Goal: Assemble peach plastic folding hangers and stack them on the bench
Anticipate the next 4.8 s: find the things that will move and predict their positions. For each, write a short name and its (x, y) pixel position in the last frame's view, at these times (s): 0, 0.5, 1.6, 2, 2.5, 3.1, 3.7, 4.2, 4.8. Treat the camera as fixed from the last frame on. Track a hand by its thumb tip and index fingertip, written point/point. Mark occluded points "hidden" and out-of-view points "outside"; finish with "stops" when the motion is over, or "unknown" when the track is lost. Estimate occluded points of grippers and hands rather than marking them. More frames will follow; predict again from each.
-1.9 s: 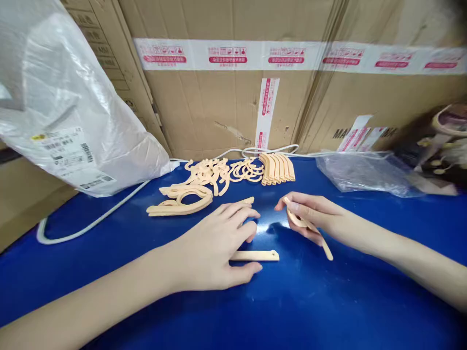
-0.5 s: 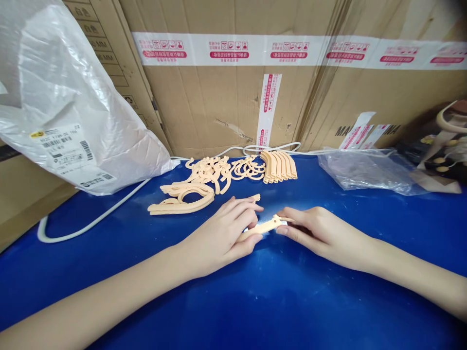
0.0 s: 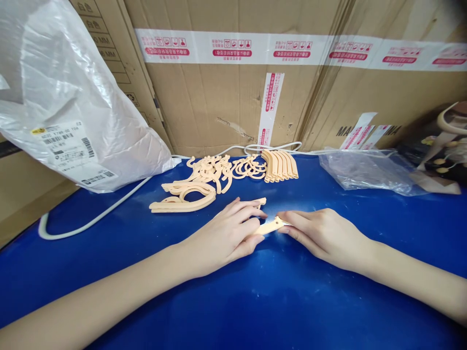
peach folding hanger: (260, 227) (260, 228) (261, 232) (261, 233) (260, 235) (250, 240) (251, 255) (252, 239) (266, 239)
peach notched hanger end piece: (287, 224) (285, 228) (294, 235) (294, 236) (294, 239) (290, 235) (274, 263) (278, 239) (285, 233)
left hand: (261, 236)/(258, 243) (263, 237)/(260, 245) (260, 244)/(255, 249) (260, 245)/(253, 252) (259, 247)/(249, 256) (246, 226)/(251, 233) (251, 219)/(256, 215) (234, 216)/(254, 219) (250, 246)/(268, 212)
right hand: (283, 230)/(280, 228) (285, 229)/(282, 223) (285, 236)/(279, 226) (283, 236)/(279, 228) (283, 238)/(279, 231) (291, 243)/(284, 245) (288, 299)/(285, 292) (296, 231)/(274, 237) (283, 231)/(271, 223)

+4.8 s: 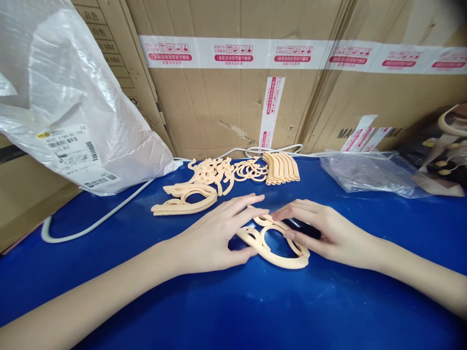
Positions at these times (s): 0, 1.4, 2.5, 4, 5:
peach folding hanger: (270, 243) (265, 231) (264, 230) (188, 195) (188, 196)
peach notched hanger end piece: (288, 236) (286, 211) (285, 210) hidden hidden
left hand: (254, 250)/(272, 216) (264, 252)/(267, 204) (267, 260)/(264, 205) (184, 206)/(189, 178) (185, 210)/(190, 180)
right hand: (287, 235)/(275, 226) (289, 226)/(304, 237) (288, 226)/(298, 236) (284, 240)/(269, 217) (283, 240)/(269, 217)

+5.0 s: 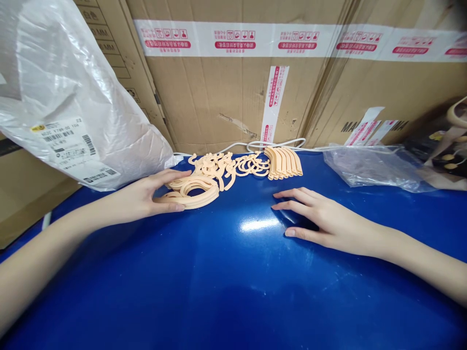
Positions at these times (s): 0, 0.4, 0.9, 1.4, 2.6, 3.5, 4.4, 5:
peach curved hanger arm: hidden hidden hidden hidden hidden hidden (301, 163) (276, 198)
peach curved hanger arm: hidden hidden hidden hidden hidden hidden (297, 161) (275, 193)
left hand: (187, 205)/(191, 175) (168, 180)/(171, 168) (173, 182)/(175, 178) (171, 181)/(174, 176) (163, 206)/(152, 211) (248, 250)/(262, 220) (256, 240)/(261, 213) (257, 244)/(257, 198)

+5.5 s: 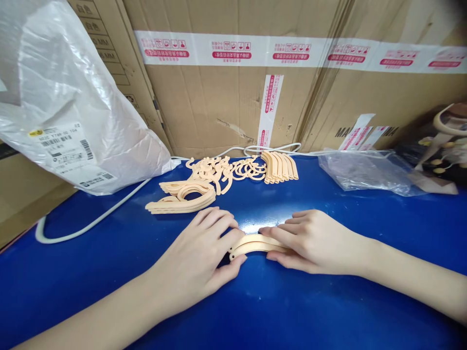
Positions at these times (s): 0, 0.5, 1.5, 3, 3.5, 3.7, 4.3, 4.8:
peach curved hanger arm: (263, 247) (264, 249) (273, 254) stops
peach curved hanger arm: (260, 239) (261, 240) (269, 244) stops
peach hanger hook: hidden hidden (254, 173) (230, 217) stops
peach notched hanger end piece: hidden hidden hidden hidden hidden (204, 174) (238, 176) (248, 190)
peach notched hanger end piece: hidden hidden hidden hidden hidden hidden (240, 157) (270, 193)
left hand: (244, 253)/(247, 245) (246, 259)/(241, 249) (253, 272)/(248, 248) (206, 170)/(188, 173) unknown
right hand: (272, 255)/(264, 239) (273, 259)/(285, 248) (254, 175)/(253, 175) (242, 232)/(243, 237) (234, 234)/(240, 234) (233, 236)/(239, 233) (261, 200)/(258, 190) (286, 176)/(279, 190)

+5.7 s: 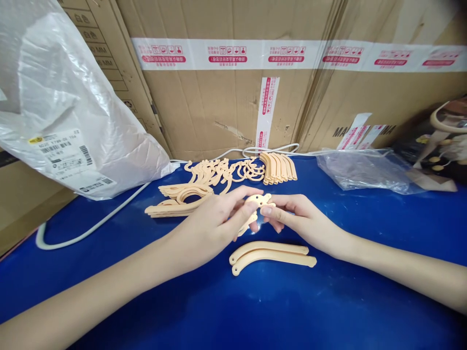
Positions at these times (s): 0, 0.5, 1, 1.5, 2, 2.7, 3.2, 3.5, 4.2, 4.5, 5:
peach hanger hook: (227, 222) (227, 222) (227, 222) (227, 222) (232, 226) (240, 232) (240, 225) (242, 216) (276, 236) (271, 196) (273, 195)
peach notched hanger end piece: (248, 214) (250, 216) (253, 208) (262, 208) (275, 204) (258, 203) stops
peach notched hanger end piece: (257, 205) (255, 207) (257, 204) (264, 204) (276, 201) (258, 201) stops
left hand: (260, 203)/(270, 194) (261, 219)/(258, 179) (251, 206)/(251, 213) (244, 206)/(253, 208) (259, 226)/(258, 209) (241, 224)/(241, 222) (235, 225)/(230, 234) (240, 221)/(236, 228) (263, 236)/(263, 240) (254, 232)/(252, 231) (250, 275)/(246, 264)
right hand: (261, 212)/(262, 228) (263, 213)/(268, 210) (266, 209)/(270, 203) (269, 202)/(267, 201) (281, 197)/(280, 197) (281, 195)/(280, 193) (278, 190)/(278, 190) (277, 196)/(273, 195) (272, 211)/(268, 212) (271, 208)/(271, 212) (265, 207)/(267, 217)

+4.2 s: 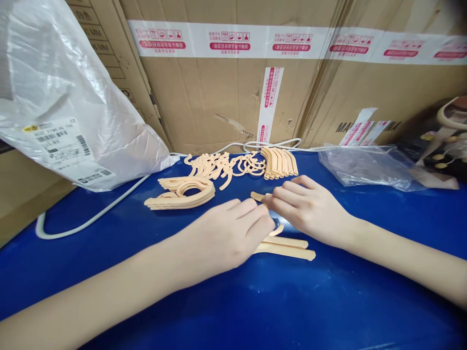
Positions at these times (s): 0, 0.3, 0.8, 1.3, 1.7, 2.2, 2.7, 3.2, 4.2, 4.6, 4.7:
peach curved hanger arm: (277, 250) (277, 250) (277, 250) (278, 254) (214, 225) (213, 228) (228, 232) (225, 228) (223, 222) (218, 220) (217, 221)
peach hanger hook: (276, 229) (272, 189) (273, 188) (271, 190) (271, 190) (270, 196) (267, 194) (269, 197) stops
left hand: (263, 229)/(262, 233) (254, 225)/(251, 224) (249, 268)/(245, 257) (249, 237)/(241, 237) (220, 191)/(221, 203) (235, 200)/(233, 215) (248, 227)/(230, 241) (236, 229)/(223, 242) (236, 229)/(245, 230) (235, 231)/(245, 228) (233, 231)/(245, 226)
right hand: (272, 205)/(268, 206) (271, 202)/(271, 206) (265, 201)/(267, 211) (263, 202)/(263, 210) (264, 202)/(261, 210) (262, 211)/(255, 212) (263, 203)/(255, 214) (262, 205)/(262, 200) (264, 205)/(258, 190) stops

